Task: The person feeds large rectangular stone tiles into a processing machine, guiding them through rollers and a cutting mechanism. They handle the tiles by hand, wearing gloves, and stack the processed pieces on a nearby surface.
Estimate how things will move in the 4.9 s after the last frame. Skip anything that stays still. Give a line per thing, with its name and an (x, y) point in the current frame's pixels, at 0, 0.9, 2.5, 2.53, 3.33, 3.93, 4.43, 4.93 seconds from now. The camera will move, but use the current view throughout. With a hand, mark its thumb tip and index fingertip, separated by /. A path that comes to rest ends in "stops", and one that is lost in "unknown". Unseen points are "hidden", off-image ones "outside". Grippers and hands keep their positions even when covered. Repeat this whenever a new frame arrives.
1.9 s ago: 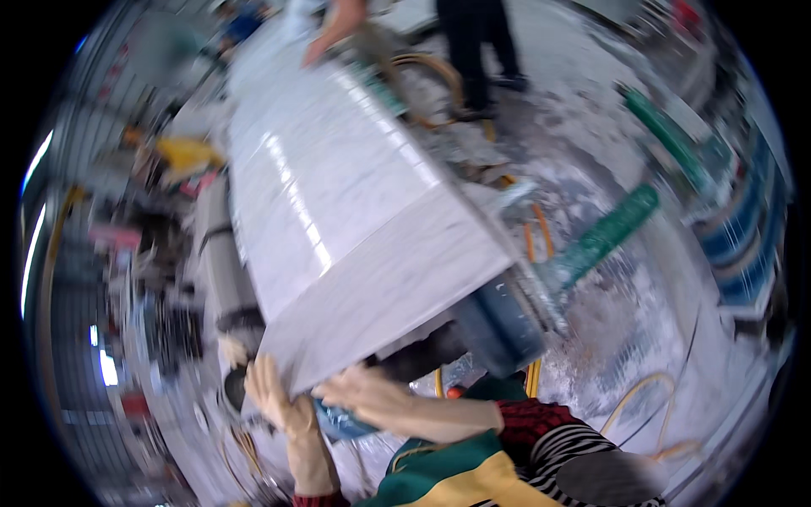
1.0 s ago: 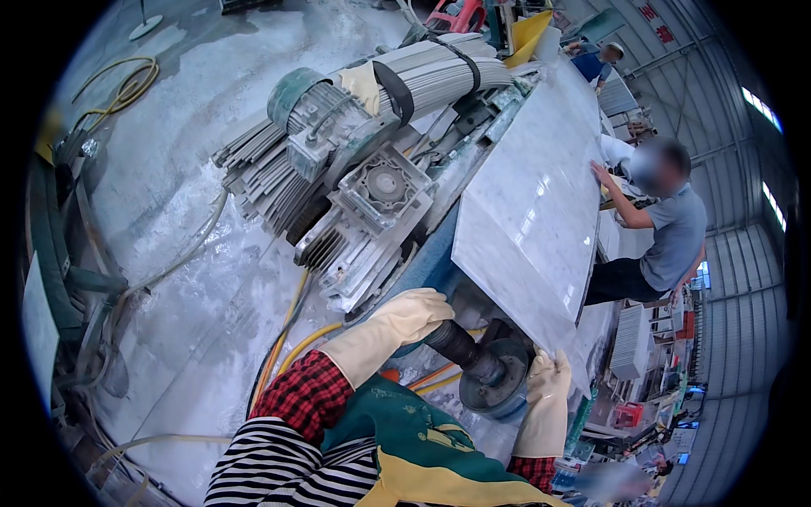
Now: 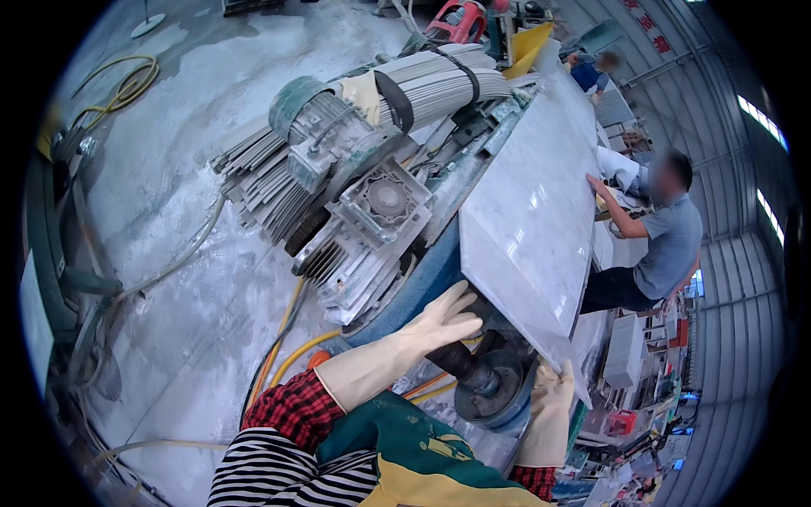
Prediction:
white marble tile: (520, 294) (469, 356) (527, 493) (527, 494) (540, 495) (565, 498) (578, 499) (584, 497)
left hand: (477, 319)/(470, 289) (468, 340)/(475, 323) (547, 466)/(532, 457) (547, 466)/(532, 456) (559, 469)/(548, 462) (534, 490)/(541, 495) (554, 493)/(558, 496) (562, 492)/(566, 496)
right hand: (564, 362)/(547, 358) (444, 409)/(430, 406) outside outside outside (536, 502)/(541, 505) (550, 502)/(556, 503) (558, 501)/(564, 501)

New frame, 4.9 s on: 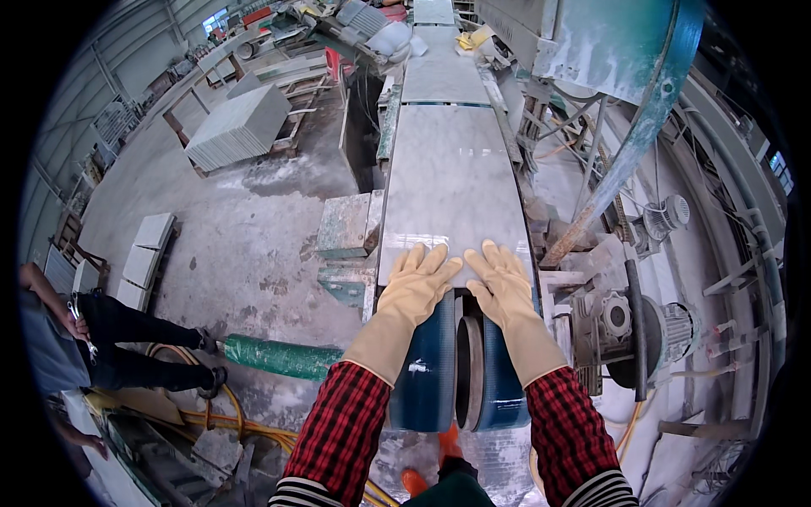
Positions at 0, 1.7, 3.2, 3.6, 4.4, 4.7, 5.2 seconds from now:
white marble tile: (452, 184) hidden hidden hidden hidden hidden (450, 123)
left hand: (446, 287)/(457, 262) outside unknown
right hand: (475, 284)/(472, 255) (342, 430)/(326, 421) unknown

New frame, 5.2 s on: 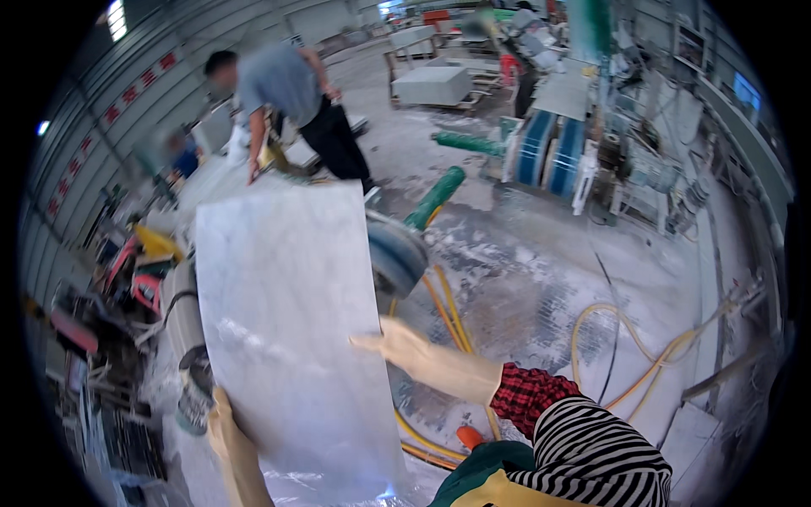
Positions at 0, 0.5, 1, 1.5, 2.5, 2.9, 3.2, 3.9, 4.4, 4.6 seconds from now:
white marble tile: (298, 330) (457, 215) (528, 186) (552, 166) (552, 153) (554, 144) (557, 140) (557, 135) (554, 135) (556, 143)
left hand: (218, 392)/(235, 396) (380, 211)/(392, 224) (481, 171)/(486, 186) (506, 155)/(509, 168) (502, 185)/(507, 198) (504, 175)/(509, 186) (509, 170)/(513, 182) (509, 168)/(512, 179) (521, 156)/(520, 170) (489, 152)/(491, 164)
right hand: (355, 347)/(348, 339) (500, 243)/(497, 248) (563, 198)/(560, 201) (577, 179)/(576, 191) (579, 199)/(574, 211) (576, 195)/(570, 207) (580, 186)/(574, 198) (580, 178)/(574, 188) (588, 179)/(588, 196) (593, 175)/(601, 184)

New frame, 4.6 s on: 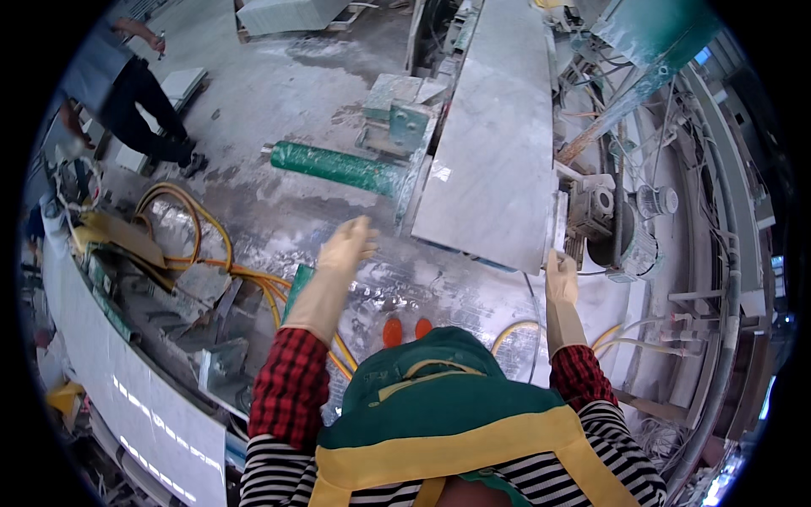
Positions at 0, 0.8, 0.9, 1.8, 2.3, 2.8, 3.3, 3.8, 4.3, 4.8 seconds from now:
white marble tile: (488, 177) (520, 199) (523, 190) (472, 175) stops
left hand: (358, 221)/(363, 226) (281, 459)/(287, 448) (288, 466)/(295, 456) (325, 504)/(327, 498) outside outside (221, 495)/(203, 494) stops
right hand: (545, 253)/(550, 256) (433, 208)/(432, 196) (445, 208)/(441, 196) (441, 335)/(439, 323) (257, 431)/(247, 426) (229, 452)/(214, 444) (231, 438)/(214, 430) (234, 444)/(218, 435) stops

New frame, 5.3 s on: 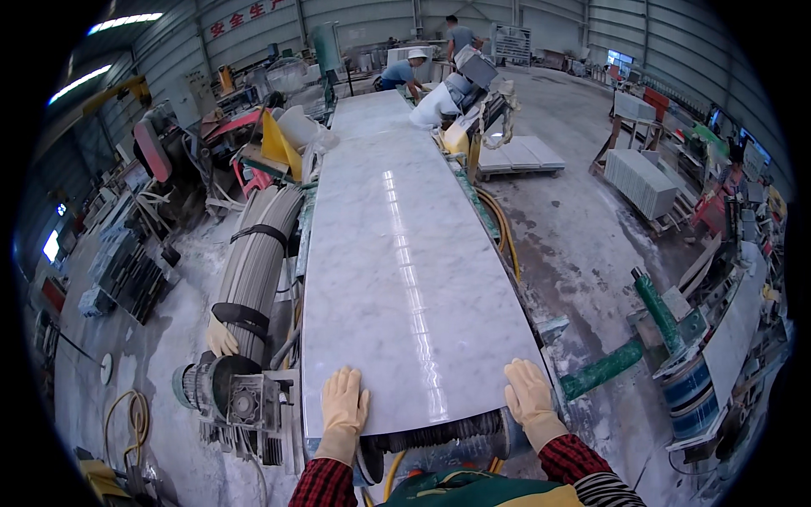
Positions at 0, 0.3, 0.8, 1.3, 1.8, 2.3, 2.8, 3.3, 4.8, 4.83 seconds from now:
white marble tile: (418, 361) (418, 361) (418, 361) (418, 361) (418, 361) (418, 361) (418, 361) (418, 361) (426, 389) (428, 386)
right hand: (511, 386)/(511, 371) (511, 387)/(512, 372) (512, 390)/(512, 375) (513, 391)/(513, 376) (514, 393)/(514, 379) (515, 396)/(514, 380) (515, 398)/(516, 380) (515, 402)/(515, 384) (520, 459)/(518, 448) (520, 460)/(518, 448)

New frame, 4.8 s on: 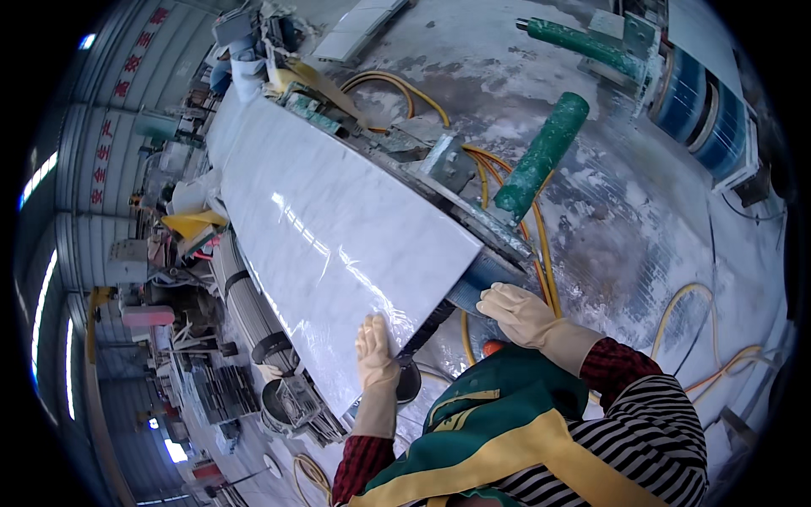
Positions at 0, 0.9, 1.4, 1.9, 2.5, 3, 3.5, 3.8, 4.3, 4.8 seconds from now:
white marble tile: (374, 298) (366, 275) (370, 280) (373, 263) (335, 320) (360, 296) (359, 278) (359, 282) (358, 322) (386, 321)
left hand: (386, 348)/(379, 316) (338, 371)/(332, 324) (342, 373)/(336, 330) (341, 369)/(340, 326) (347, 353)/(348, 318) (375, 404)/(369, 395) (374, 389)/(355, 378) (376, 387)/(359, 376) (376, 381)/(367, 367) (377, 403)/(387, 394)
right hand: (502, 315)/(486, 307) (498, 320)/(493, 312) (486, 243)/(481, 230) (414, 191)/(402, 180) (363, 365)/(358, 344) (377, 290)/(390, 282) (368, 276)/(374, 269) (370, 282)/(374, 273) (407, 291)/(416, 279) (456, 301)/(455, 305)

